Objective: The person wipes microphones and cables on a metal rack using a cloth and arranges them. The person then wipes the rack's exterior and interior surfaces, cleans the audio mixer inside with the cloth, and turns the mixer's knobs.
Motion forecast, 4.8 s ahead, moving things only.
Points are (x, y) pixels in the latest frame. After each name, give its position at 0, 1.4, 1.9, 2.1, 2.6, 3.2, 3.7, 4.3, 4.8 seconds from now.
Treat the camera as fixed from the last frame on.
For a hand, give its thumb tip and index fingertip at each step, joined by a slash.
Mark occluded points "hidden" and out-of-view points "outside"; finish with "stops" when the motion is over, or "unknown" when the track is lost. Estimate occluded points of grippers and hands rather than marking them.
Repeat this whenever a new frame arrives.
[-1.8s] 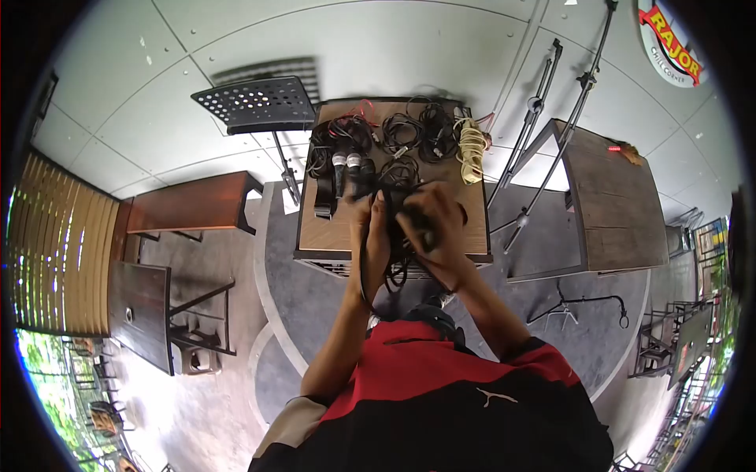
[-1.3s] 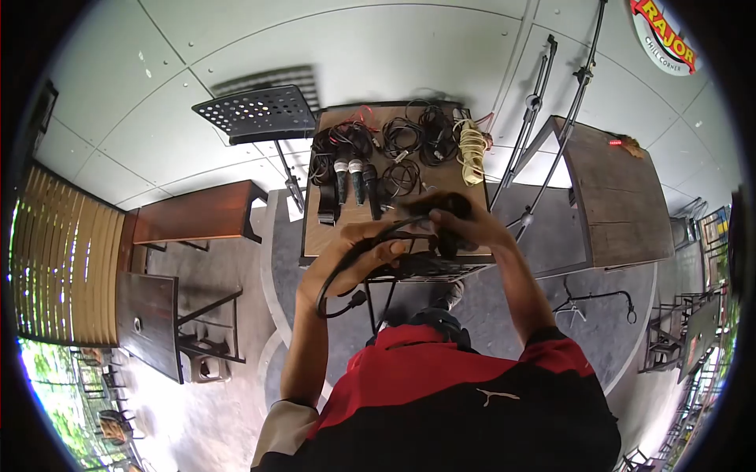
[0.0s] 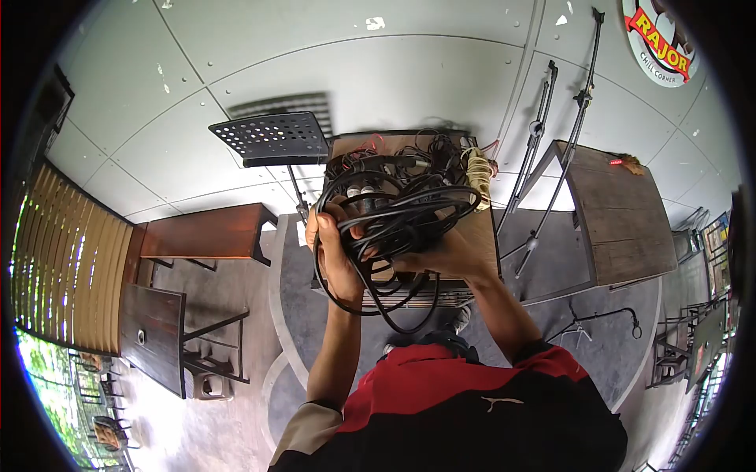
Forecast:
large black cable bundle: (384, 224) (356, 224) (279, 181) (343, 166) (369, 184) (379, 213) (404, 214) (385, 257) (462, 253)
dark gray and yellow cloth: (416, 240) (466, 217) (455, 203) (421, 228) (427, 234) (425, 257) (435, 268) (410, 298) (472, 297)
left hand: (315, 216)/(342, 223) (348, 220)/(346, 244) (260, 183)/(288, 202) (319, 172)/(349, 184) (377, 198)/(383, 193) (384, 221)/(403, 227) (408, 233)/(412, 230) (378, 277)/(391, 277) (459, 267)/(454, 264)
right hand: (395, 256)/(386, 226) (442, 231)/(436, 211) (446, 186)/(442, 185) (416, 200)/(411, 199) (413, 207)/(409, 204) (410, 214)/(408, 219) (436, 224)/(432, 230) (407, 264)/(407, 265) (479, 269)/(471, 270)

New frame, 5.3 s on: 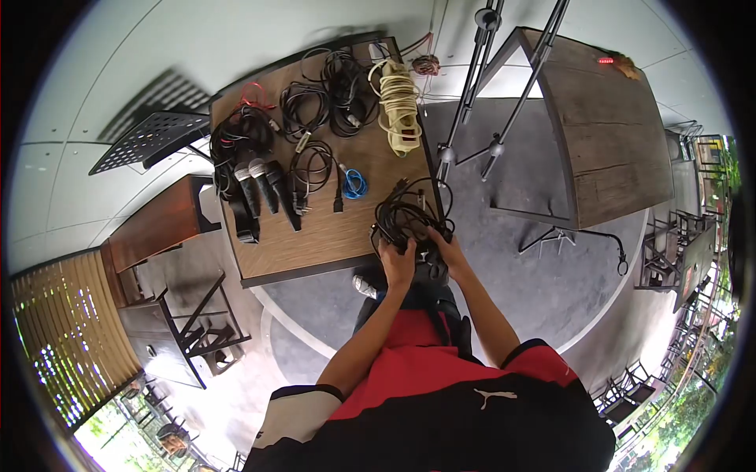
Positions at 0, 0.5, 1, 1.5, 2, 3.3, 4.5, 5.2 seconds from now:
large black cable bundle: (409, 221) (397, 207) (398, 205) (404, 204) (396, 204) (378, 192) stops
dark gray and yellow cloth: (432, 262) (424, 229) (427, 216) (436, 218) (425, 223) (417, 242) (297, 103) (250, 120)
left hand: (410, 239)/(398, 238) (401, 228)/(358, 243) (372, 246)/(359, 251) (364, 215)/(358, 217) (372, 240)/(345, 234) (316, 221)/(311, 216) (247, 144)/(241, 136) (233, 156)/(211, 146)
right hand: (432, 228)/(426, 229) (416, 209)/(420, 210) (417, 206)/(440, 200) (426, 210)/(444, 211) (411, 222)/(443, 210) (404, 213)/(411, 210) (281, 120)/(296, 107) (253, 148)/(241, 125)

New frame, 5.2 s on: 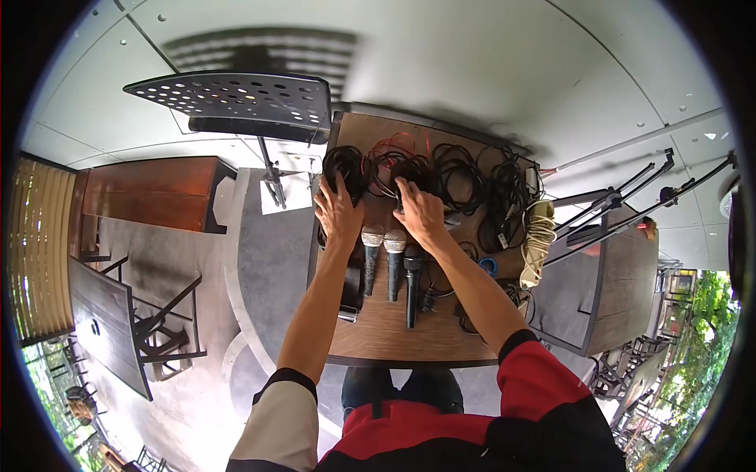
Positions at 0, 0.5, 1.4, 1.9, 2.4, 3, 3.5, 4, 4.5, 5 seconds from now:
dark gray and yellow cloth: (413, 181) (401, 157) (421, 127) (422, 134) (466, 192) (521, 332) (434, 355) (309, 334) (301, 345) (349, 380)
small black cable coil: (345, 169) (344, 167) (346, 164) (347, 154) stops
thin red cable coil: (392, 155) (382, 157) (402, 140) (406, 146) stops
left hand: (360, 204)/(336, 173) (360, 198)/(333, 172) (359, 195)/(334, 167) (363, 183)/(338, 151) (426, 230)/(425, 202) (415, 343)/(413, 332) (347, 380)/(339, 373) (297, 353)/(304, 344) (268, 357)/(290, 353) (273, 371)/(290, 365)
right hand: (397, 213)/(402, 180) (395, 167)/(395, 142) (415, 132)/(418, 116) (413, 136)/(419, 118) (454, 222)/(460, 198) (513, 332)/(524, 316) (434, 369)/(433, 353) (307, 340)/(295, 330) (303, 351)/(290, 338) (359, 390)/(362, 383)

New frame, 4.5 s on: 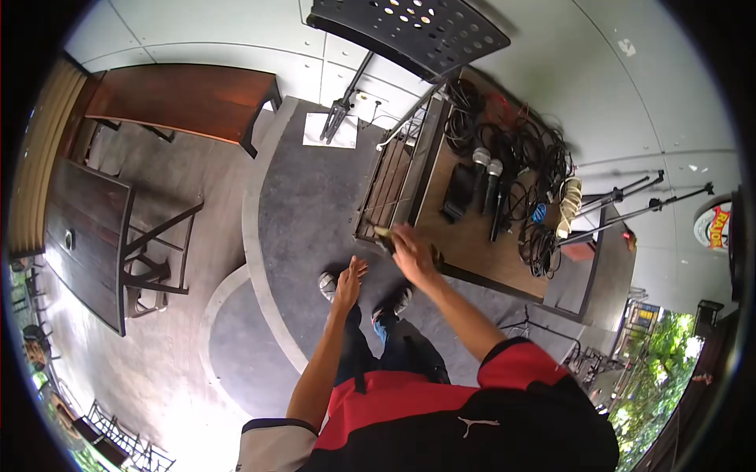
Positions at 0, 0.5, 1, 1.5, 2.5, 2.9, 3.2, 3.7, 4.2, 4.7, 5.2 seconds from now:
dark gray and yellow cloth: (399, 243) (425, 293) (520, 332) (519, 302) (435, 339) (485, 377) (514, 335) (553, 307) (551, 288) (563, 224) (563, 191)
left hand: (351, 257)/(365, 261) (356, 272)/(363, 274) (441, 326)/(435, 324) (436, 339)/(425, 334) (411, 295)/(408, 292) (476, 303)/(469, 302) (501, 311)/(491, 310) (538, 310)/(526, 308) (573, 270)/(565, 266) (589, 231)/(584, 225) (576, 220)/(574, 204)
right hand: (395, 252)/(393, 232) (433, 306)/(437, 298) (525, 327)/(528, 325) (512, 304)/(529, 294) (451, 339)/(449, 339) (498, 377)/(492, 371) (521, 336)/(516, 336) (564, 303)/(552, 303) (560, 284)/(553, 282) (564, 226)/(563, 219) (562, 197)/(563, 192)

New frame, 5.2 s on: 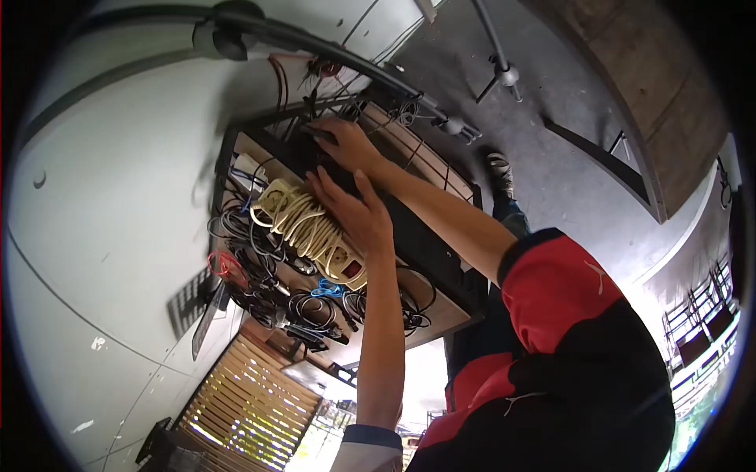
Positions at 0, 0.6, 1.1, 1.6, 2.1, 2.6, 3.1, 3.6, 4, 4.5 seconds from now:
dark gray and yellow cloth: (313, 136) (323, 153) (318, 142) (404, 145) (410, 200) (406, 206) (370, 199) (411, 217) (411, 212) (426, 222)
left hand: (361, 173)/(322, 168) (348, 172)/(307, 173) unknown
right hand: (327, 140)/(319, 125) (346, 156)/(330, 144) (352, 151)/(333, 136) (423, 167)/(405, 152) (424, 222)/(411, 195) (396, 228)/(391, 223) (384, 206)/(370, 193) (424, 233)/(411, 217) (424, 227)/(412, 212) (443, 245)/(433, 231)

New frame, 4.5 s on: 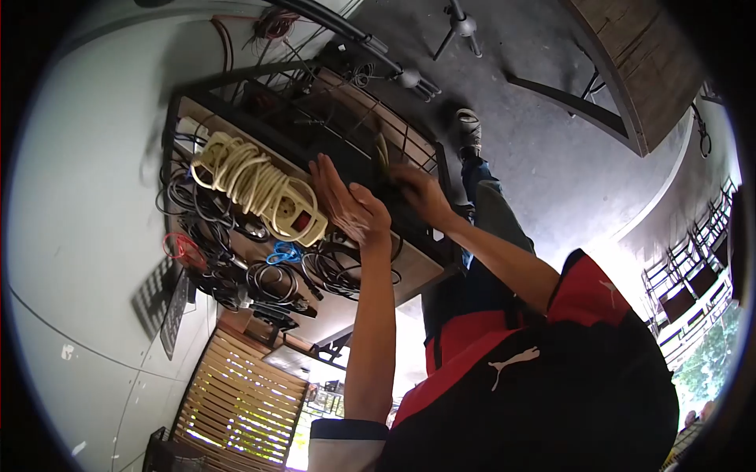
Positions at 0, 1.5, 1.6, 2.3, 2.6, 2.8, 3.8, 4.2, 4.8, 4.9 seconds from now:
dark gray and yellow cloth: (384, 168) (415, 193) (421, 204) (474, 241) (470, 232) (462, 239) (449, 284) (419, 316) (326, 347) (321, 350)
left hand: (351, 184)/(328, 157) (370, 180)/(343, 157) (369, 180)/(342, 157) (374, 186)/(349, 157) (452, 298)/(449, 273) (441, 314)/(437, 300) (415, 307)/(404, 297) (366, 350)/(353, 337) (352, 354)/(347, 350) (361, 354)/(356, 351)
right hand: (405, 192)/(392, 177) (418, 213)/(408, 200) (424, 216)/(413, 206) (469, 259)/(464, 246) (468, 242)/(465, 236) (467, 245)/(463, 243) (450, 290)/(447, 290) (421, 313)/(403, 322) (335, 343)/(323, 353) (332, 349)/(324, 354)

